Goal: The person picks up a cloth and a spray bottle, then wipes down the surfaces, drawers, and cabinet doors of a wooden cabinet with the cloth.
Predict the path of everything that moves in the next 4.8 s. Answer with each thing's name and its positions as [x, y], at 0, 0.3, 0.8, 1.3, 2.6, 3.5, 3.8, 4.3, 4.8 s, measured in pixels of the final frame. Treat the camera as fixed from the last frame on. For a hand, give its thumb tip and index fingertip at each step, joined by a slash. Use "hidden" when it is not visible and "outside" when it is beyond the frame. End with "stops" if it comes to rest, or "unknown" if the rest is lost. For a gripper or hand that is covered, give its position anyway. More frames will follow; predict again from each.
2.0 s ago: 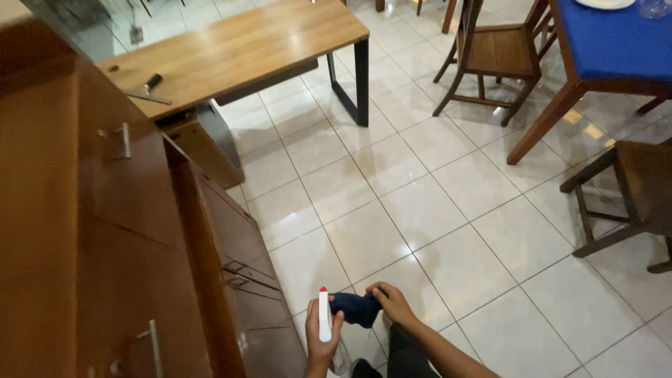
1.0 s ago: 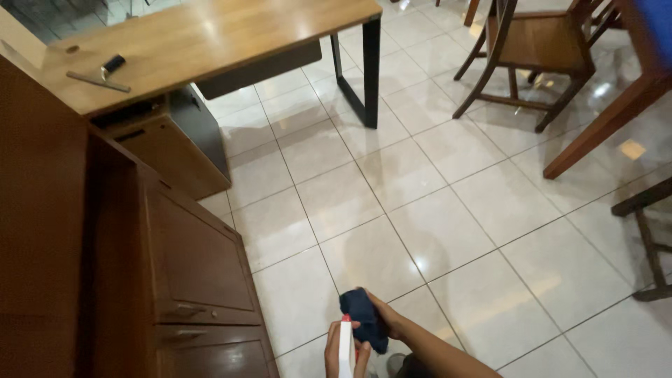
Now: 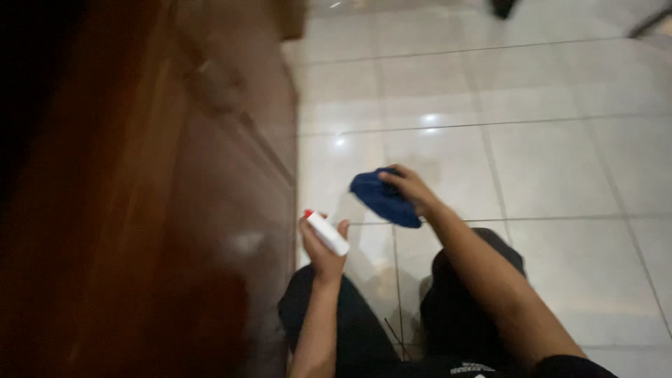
spray bottle with white head and red nozzle: [328, 233] [299, 241] [266, 246] [272, 256] [247, 313] [248, 306] [238, 319] [235, 318] [241, 309]
dark blue cloth: [383, 197] [357, 199] [321, 210] [303, 194] [267, 206] [205, 203] [215, 120] [205, 223] [211, 234]
left hand: [348, 222]/[316, 213] [314, 220]/[284, 222] [282, 230]/[250, 226] [288, 241]/[264, 238] [257, 287]/[223, 287] [255, 280]/[224, 283] [246, 290]/[218, 296] [243, 289]/[213, 292] [254, 281]/[226, 282]
right hand: [381, 173]/[379, 173] [353, 175]/[352, 175] [312, 187]/[312, 187] [300, 172]/[296, 165] [262, 174]/[272, 172] [204, 208]/[209, 193] [208, 132]/[216, 116] [198, 233]/[200, 221] [201, 248]/[209, 239]

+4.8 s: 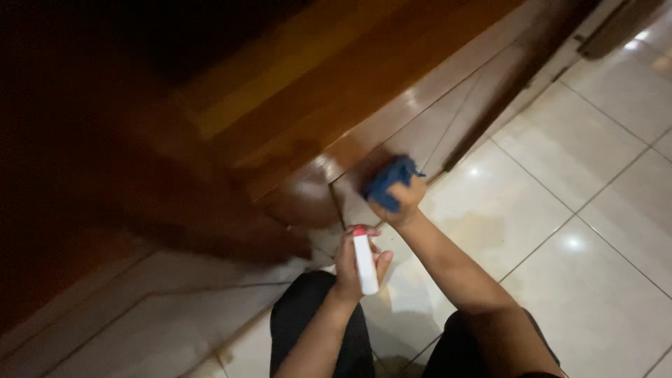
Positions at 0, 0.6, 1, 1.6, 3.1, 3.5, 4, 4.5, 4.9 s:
spray bottle with white head and red nozzle: [364, 262] [395, 250] [394, 256] [387, 260] [384, 269] [387, 267] [404, 270] [405, 274] [409, 268]
dark blue cloth: [392, 182] [477, 132] [429, 176] [467, 136] [415, 164] [449, 158] [597, 36] [580, 63] [555, 53]
left hand: [392, 251]/[371, 231] [419, 237]/[386, 206] [415, 241]/[384, 215] [412, 242]/[386, 219] [414, 253]/[389, 229] [413, 255]/[395, 236] [427, 258]/[403, 234] [427, 261]/[404, 238] [431, 256]/[410, 234]
right hand: [374, 185]/[388, 185] [491, 117]/[497, 117] [448, 153]/[452, 155] [457, 139]/[470, 131] [395, 173]/[414, 168] [460, 145]/[465, 146] [589, 31]/[610, 14] [544, 74]/[576, 61] [536, 65]/[569, 45]

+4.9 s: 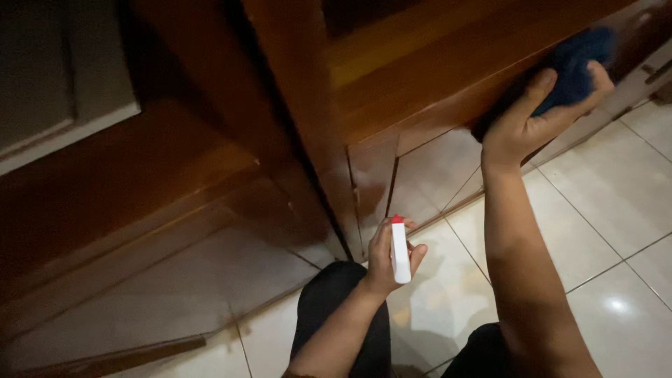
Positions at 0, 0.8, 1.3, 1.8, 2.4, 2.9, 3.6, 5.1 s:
spray bottle with white head and red nozzle: [400, 251] [400, 250] [410, 249] [422, 255] [465, 326] outside outside [568, 234]
dark blue cloth: [567, 69] [521, 96] [595, 90] [452, 195] [524, 322] outside outside [574, 236]
left hand: [423, 245]/[408, 220] [430, 244]/[413, 219] [440, 244]/[423, 219] [449, 255]/[436, 226] [490, 335]/[490, 298] outside outside [586, 220]/[569, 210]
right hand: [548, 78]/[582, 64] [490, 104]/[526, 95] [598, 79]/[608, 74] [473, 174]/[483, 177] [553, 292]/[536, 286] outside outside [595, 217]/[587, 213]

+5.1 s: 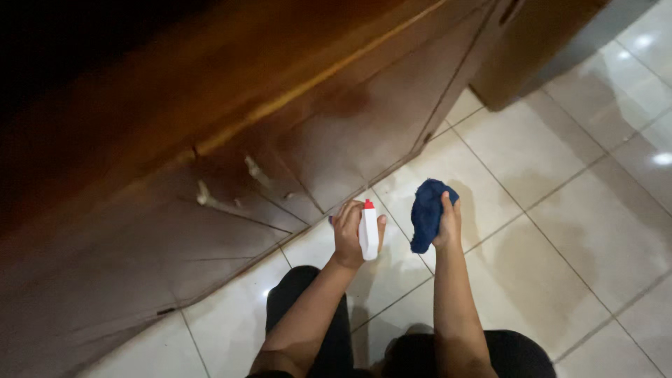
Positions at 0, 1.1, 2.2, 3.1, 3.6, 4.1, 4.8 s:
spray bottle with white head and red nozzle: [369, 231] [310, 219] [328, 219] [333, 214] [333, 224] [291, 248] [296, 260]
dark blue cloth: [428, 213] [375, 126] [421, 96] [417, 148] [422, 119] [362, 132] [452, 14]
left hand: [386, 214]/[371, 204] [319, 215]/[304, 195] [334, 213]/[320, 190] [339, 213]/[330, 185] [338, 220]/[331, 197] [300, 237]/[289, 218] [305, 250]/[299, 232]
right hand: [445, 193]/[441, 187] [374, 139]/[401, 117] [418, 96]/[446, 85] [422, 137]/[436, 136] [413, 121]/[436, 113] [346, 143]/[368, 126] [413, 25]/[459, 3]

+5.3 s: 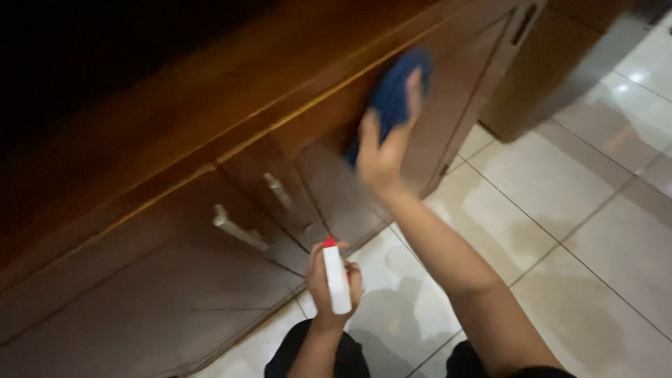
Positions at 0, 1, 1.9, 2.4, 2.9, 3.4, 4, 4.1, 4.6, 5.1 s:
spray bottle with white head and red nozzle: [336, 277] [335, 271] [333, 273] [338, 262] [333, 258] [328, 260] [357, 240] [361, 243] [356, 266] [356, 275]
dark blue cloth: [392, 100] [342, 216] [372, 201] [386, 209] [447, 151] [428, 168] [400, 220] [421, 195] [399, 160] [365, 158]
left hand: [350, 266]/[342, 246] [345, 256]/[333, 238] [344, 259]/[334, 240] [348, 254]/[342, 229] [341, 255]/[337, 230] [336, 256]/[329, 227] [361, 242]/[354, 214] [365, 244]/[359, 217] [364, 260]/[356, 235] [364, 268]/[355, 245]
right hand: [375, 119]/[413, 89] [327, 233]/[329, 219] [354, 213]/[366, 197] [374, 213]/[379, 214] [426, 163]/[443, 160] [407, 178]/[429, 175] [413, 197]/[416, 204] [416, 192]/[417, 193] [390, 175]/[406, 152] [374, 175]/[361, 160]

